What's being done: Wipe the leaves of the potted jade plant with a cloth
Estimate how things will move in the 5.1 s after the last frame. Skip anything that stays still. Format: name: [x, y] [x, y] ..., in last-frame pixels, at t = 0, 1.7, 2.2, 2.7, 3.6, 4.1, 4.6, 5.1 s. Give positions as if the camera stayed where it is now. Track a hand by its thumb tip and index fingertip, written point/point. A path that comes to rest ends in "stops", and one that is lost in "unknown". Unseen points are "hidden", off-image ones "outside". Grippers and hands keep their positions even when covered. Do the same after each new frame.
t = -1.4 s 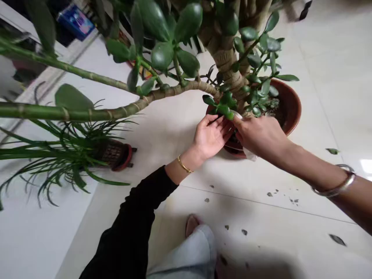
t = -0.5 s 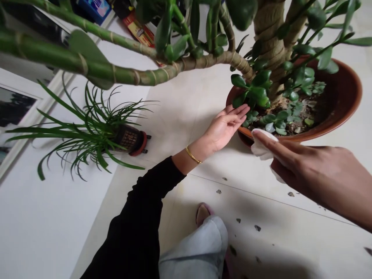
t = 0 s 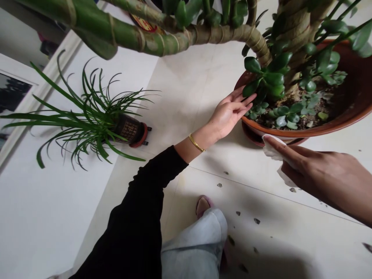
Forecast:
white cloth: [277, 153] hidden [345, 125] [304, 122] [299, 118] [316, 126] [303, 118] [307, 128]
jade plant in terracotta-colored pot: [294, 66] hidden [309, 44] [321, 23] stops

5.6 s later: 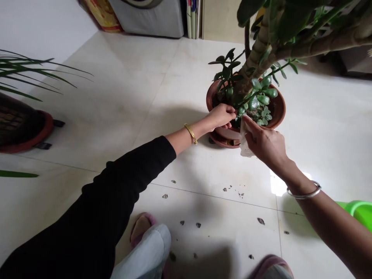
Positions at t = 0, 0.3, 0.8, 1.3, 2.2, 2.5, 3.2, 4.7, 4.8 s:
right hand: [250, 134]/[244, 117] [249, 130]/[244, 118] [248, 129]/[244, 116] [248, 129]/[244, 114] [253, 131]/[250, 116] [250, 135]/[244, 118] [248, 134]/[241, 121] [244, 129]/[240, 118] [242, 128]/[238, 117]

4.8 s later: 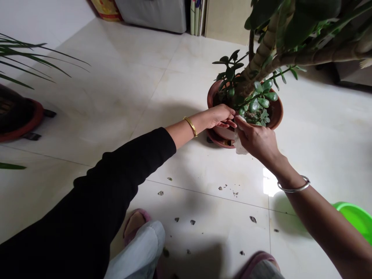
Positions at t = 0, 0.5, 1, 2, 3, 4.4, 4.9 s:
white cloth: [239, 141] [239, 140] [253, 146] [247, 145] [223, 153] [236, 125] [238, 129]
left hand: [232, 118]/[239, 118] [232, 119]/[239, 117] [236, 116]/[236, 118] [231, 119]/[236, 117] [226, 140]/[231, 140] [236, 129]/[238, 126] [236, 130]/[240, 128]
right hand: [241, 129]/[237, 118] [245, 131]/[238, 118] [261, 143]/[254, 126] [254, 139]/[246, 125] [255, 141]/[244, 137] [255, 132]/[248, 122] [254, 135]/[247, 123]

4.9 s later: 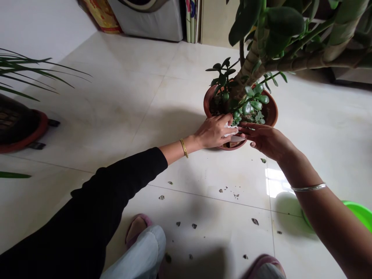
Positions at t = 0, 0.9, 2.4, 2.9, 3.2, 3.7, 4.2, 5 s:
white cloth: [234, 132] [235, 127] [236, 108] [248, 109] [246, 121] [247, 96] [246, 92] [254, 100]
left hand: [232, 133]/[236, 131] [233, 127]/[238, 127] [235, 113]/[248, 102] [242, 116]/[254, 107] [237, 126]/[250, 117] [242, 103]/[251, 95] [239, 99]/[248, 90] [250, 104]/[259, 99]
right hand: [250, 136]/[242, 125] [245, 135]/[237, 127] [252, 128]/[245, 119] [252, 121]/[243, 106] [254, 123]/[247, 105] [253, 114]/[257, 102] [252, 113]/[252, 95] [258, 102]/[252, 93]

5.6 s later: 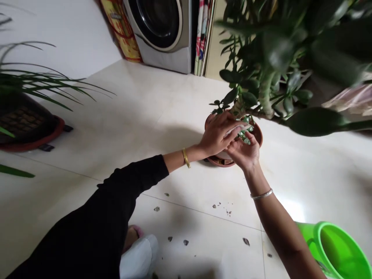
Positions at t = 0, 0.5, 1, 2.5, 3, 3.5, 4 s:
white cloth: [244, 126] [244, 171] [310, 192] hidden hidden hidden hidden
left hand: [240, 128]/[246, 125] [241, 161]/[253, 155] [363, 109]/[325, 102] outside/[357, 96] outside/[333, 102] [348, 90]/[321, 108] [324, 114]/[316, 126]
right hand: [243, 132]/[237, 128] [255, 155]/[238, 154] [293, 201]/[329, 184] [272, 160]/[296, 137] [281, 152]/[321, 121] [297, 157]/[311, 127] unknown

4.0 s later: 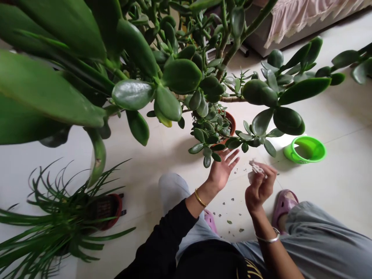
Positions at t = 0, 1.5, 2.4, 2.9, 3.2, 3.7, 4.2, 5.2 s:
white cloth: [256, 170] [246, 168] [233, 152] [233, 151] [256, 165] [251, 153] [245, 152] [269, 147]
left hand: [228, 150]/[230, 148] [235, 149]/[238, 141] [228, 148]/[235, 138] [225, 149]/[233, 139] [226, 152]/[229, 139] [233, 151]/[238, 144] [231, 151]/[238, 142] [264, 152]/[270, 144]
right hand: [259, 174]/[254, 165] [244, 174]/[243, 164] [231, 167]/[234, 148] [234, 168]/[232, 150] [256, 177]/[252, 162] [250, 162]/[247, 148] [246, 165]/[241, 154] [268, 157]/[265, 143]

